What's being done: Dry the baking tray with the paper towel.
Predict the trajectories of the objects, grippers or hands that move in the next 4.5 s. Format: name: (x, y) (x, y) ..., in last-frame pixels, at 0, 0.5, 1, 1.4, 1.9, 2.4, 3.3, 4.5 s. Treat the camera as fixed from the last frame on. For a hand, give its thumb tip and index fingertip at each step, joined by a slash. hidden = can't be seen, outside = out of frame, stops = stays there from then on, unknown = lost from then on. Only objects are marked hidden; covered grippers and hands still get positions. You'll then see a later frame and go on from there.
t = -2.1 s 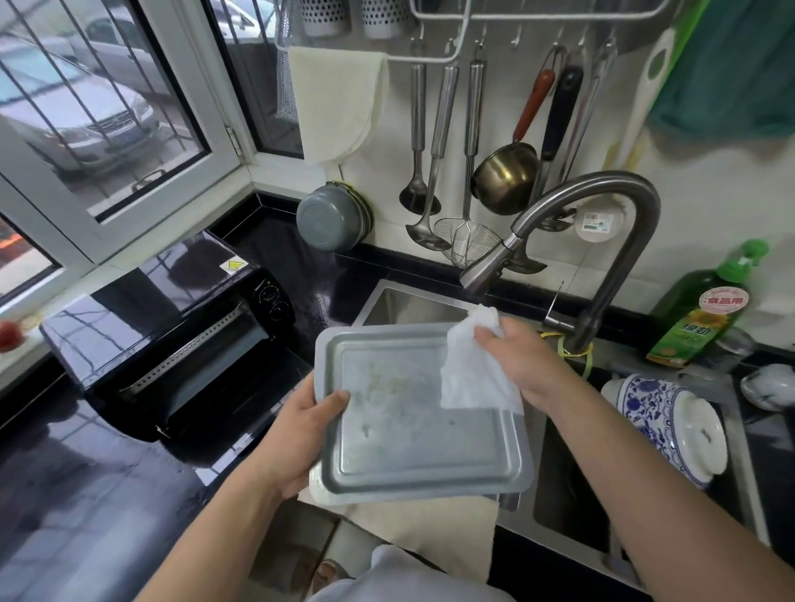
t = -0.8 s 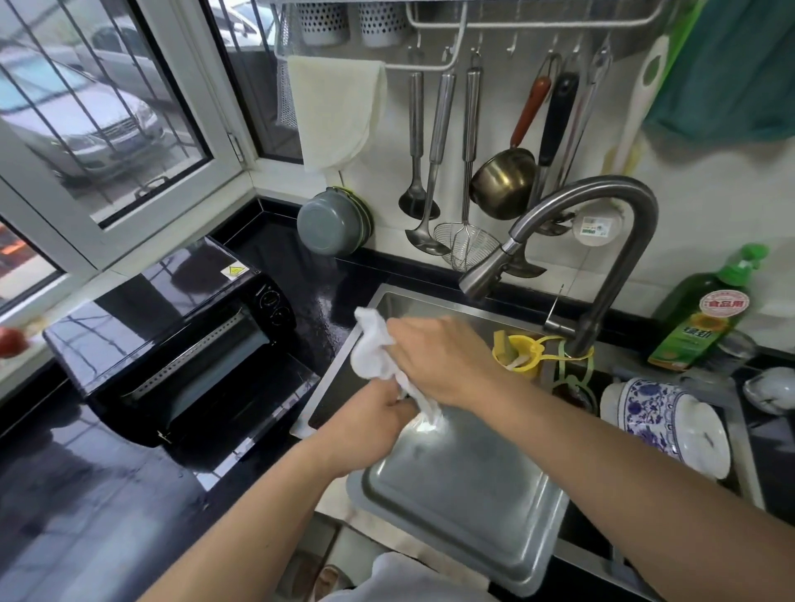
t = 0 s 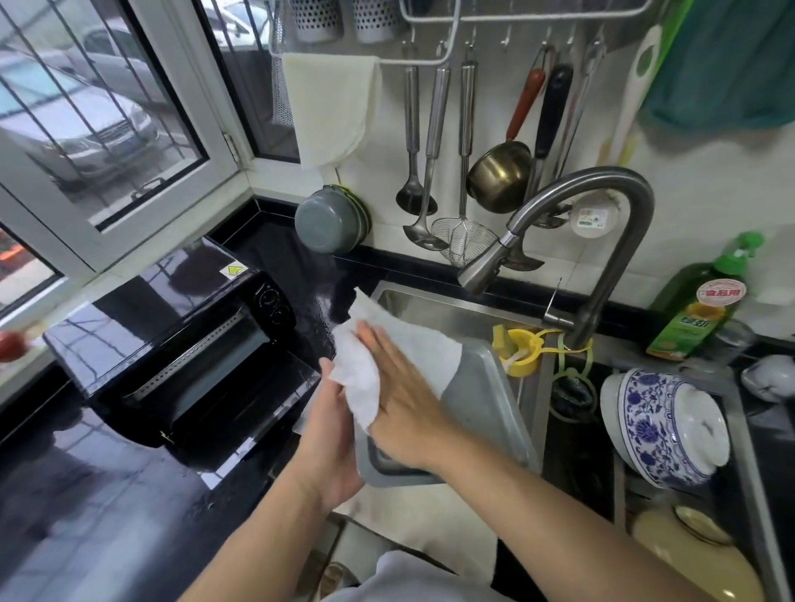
grey metal baking tray: (445, 407) (383, 357) (437, 395) (393, 358) (399, 365) (443, 403) (378, 386) (383, 400)
white paper towel: (385, 354) (368, 409) (451, 339) (384, 398) (459, 381) (384, 361) (507, 379) (514, 385)
left hand: (338, 356)/(376, 354) (305, 351)/(359, 353) (363, 361)/(407, 361) (309, 339)/(371, 345) (315, 335)/(369, 334) (361, 355)/(393, 352) (323, 387)/(322, 361) (361, 403)/(354, 372)
right hand: (350, 387)/(354, 325) (374, 477)/(359, 424) (401, 349)/(428, 314) (375, 479)/(355, 442) (457, 406)/(459, 419) (373, 369)/(357, 341) (529, 388)/(517, 391) (521, 390)/(513, 372)

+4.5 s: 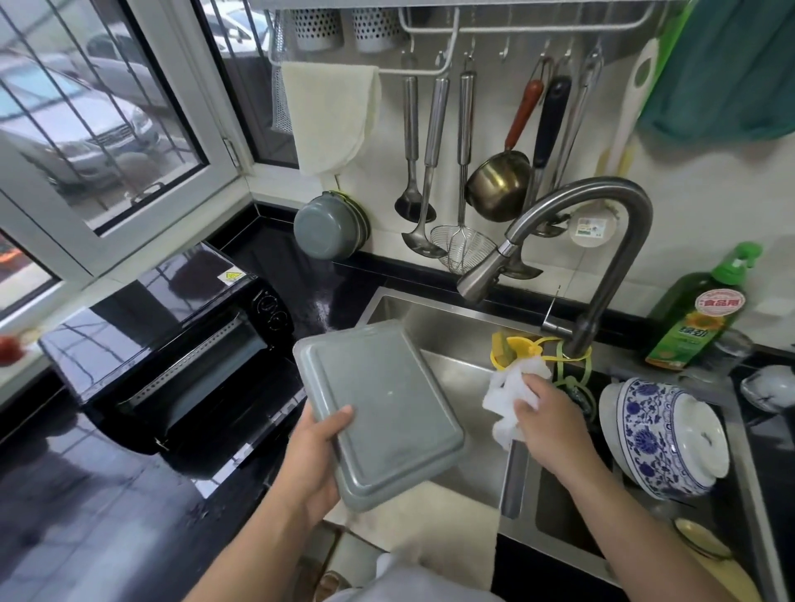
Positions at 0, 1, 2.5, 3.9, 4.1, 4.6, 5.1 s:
grey metal baking tray: (380, 410) (393, 379) (394, 394) (415, 426) (414, 437) (355, 347) (359, 351)
white paper towel: (512, 395) (339, 417) (442, 369) (426, 325) (381, 305) (342, 422) (392, 398)
left hand: (357, 412)/(351, 380) (302, 345)/(375, 347) (328, 361)/(356, 347) (362, 371)/(390, 365) (369, 355)/(405, 357) (289, 334)/(308, 322) (294, 343)/(304, 322)
right hand: (519, 400)/(511, 382) (341, 496)/(344, 413) (433, 347)/(452, 320) (427, 320)/(430, 314) (372, 342)/(363, 324) (348, 479)/(332, 428) (391, 433)/(381, 411)

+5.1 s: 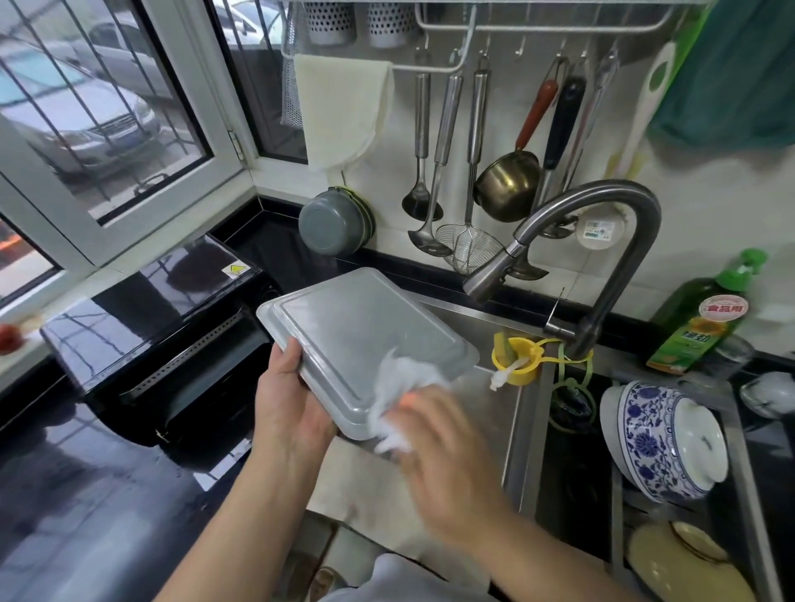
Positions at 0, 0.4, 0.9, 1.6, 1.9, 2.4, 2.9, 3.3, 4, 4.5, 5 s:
grey metal baking tray: (365, 348) (367, 345) (438, 398) (378, 365) (440, 402) (397, 371) (273, 376) (185, 412) (150, 373) (139, 363) (114, 341)
white paper towel: (400, 395) (438, 354) (462, 281) (455, 404) (482, 367) (367, 411) (404, 460) (313, 479) (272, 421) (241, 402) (292, 461)
left hand: (301, 338)/(311, 318) (305, 351)/(311, 325) (380, 372)/(392, 341) (302, 364)/(314, 346) (354, 370)/(368, 350) (337, 367)/(347, 359) (335, 429)/(360, 385) (296, 465)/(296, 412) (89, 392)/(100, 352) (85, 392)/(103, 354) (121, 410)/(97, 368)
right hand: (399, 430)/(388, 408) (434, 380)/(426, 339) (436, 300)/(434, 271) (452, 426)/(437, 375) (477, 324)/(464, 310) (379, 474)/(357, 438) (381, 384)/(365, 397) (303, 412)/(285, 433) (259, 377)/(261, 396) (247, 359)/(246, 377) (298, 422)/(292, 420)

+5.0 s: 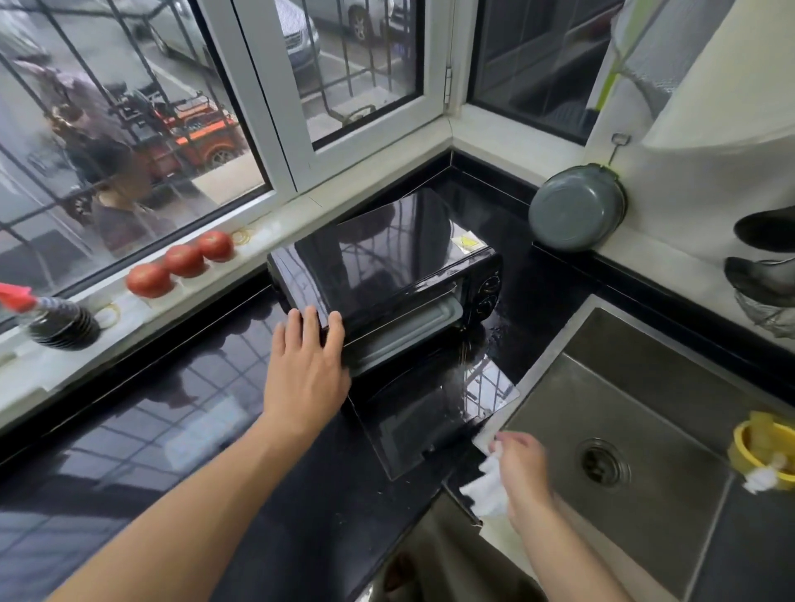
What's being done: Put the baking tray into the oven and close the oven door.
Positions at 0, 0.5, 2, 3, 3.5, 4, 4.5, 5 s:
white paper towel: (487, 487) (470, 473) outside outside outside outside outside outside
glass oven door: (429, 403) (432, 405) (398, 338) stops
left hand: (336, 370)/(324, 319) (351, 360)/(398, 302) (784, 526)/(765, 524) (775, 539)/outside outside/(775, 599) outside outside outside
right hand: (498, 443)/(491, 437) (467, 442)/(462, 438) outside outside outside outside outside outside

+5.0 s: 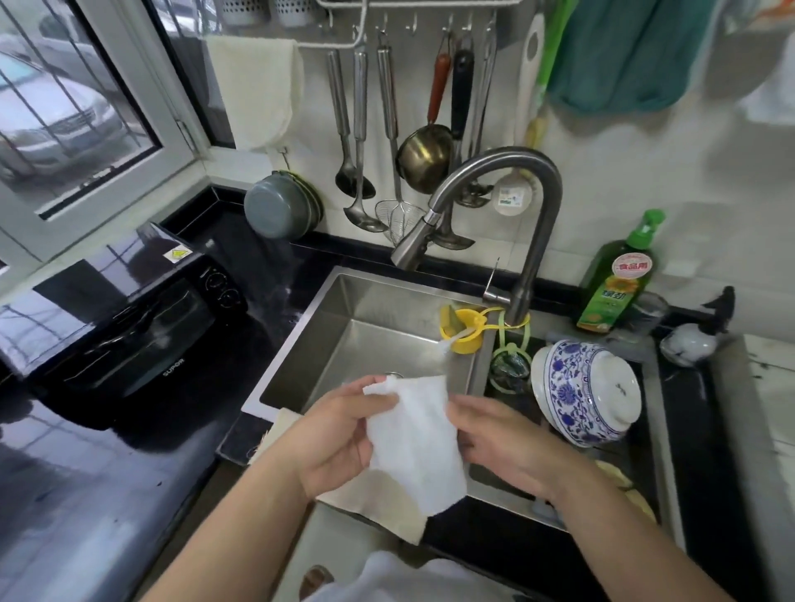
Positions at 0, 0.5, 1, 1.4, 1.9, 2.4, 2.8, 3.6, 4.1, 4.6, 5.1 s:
white paper towel: (415, 441) (516, 411) (623, 428) (696, 379) (678, 371) hidden hidden hidden hidden hidden hidden
black toaster oven: (118, 323) (118, 323) (118, 323) (118, 323) (118, 323) (118, 323) (118, 323) (118, 323) (125, 306) (108, 286) (118, 284)
beige dishcloth: (366, 499) (366, 499) (366, 499) (366, 499) (351, 467) (332, 449) (175, 462) (128, 496) (224, 408) (302, 276) (134, 457)
left hand: (398, 402)/(405, 393) (458, 399)/(480, 382) (530, 431)/(547, 429) (498, 406)/(515, 406) (347, 473)/(368, 462) (127, 543)/(150, 522) (13, 565)/(30, 535) (125, 487)/(129, 453) (134, 331)/(112, 296) (118, 285)/(88, 253) (75, 296)/(57, 278)
right hand: (440, 410)/(422, 409) (536, 398)/(518, 384) (624, 438)/(624, 419) (723, 396)/(728, 394) (403, 452)/(388, 430) (268, 488)/(290, 440) (52, 566)/(77, 509) (127, 493)/(157, 460) (199, 415)/(211, 390) (268, 277)/(279, 262) (81, 465)/(80, 447)

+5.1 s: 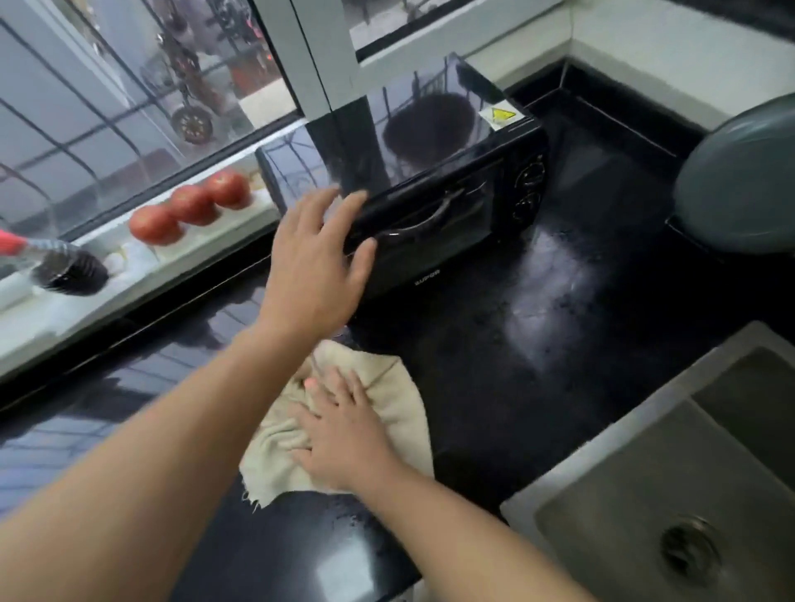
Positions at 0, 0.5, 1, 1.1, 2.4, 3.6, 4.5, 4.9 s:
beige dishcloth: (342, 422) (372, 499) outside outside hidden outside outside outside
left hand: (372, 245)/(359, 199) (315, 506)/(341, 463) outside/(482, 553) outside/(577, 590) outside outside outside outside/(618, 561)
right hand: (298, 450)/(302, 408) (347, 503)/(367, 450) outside outside outside outside outside outside

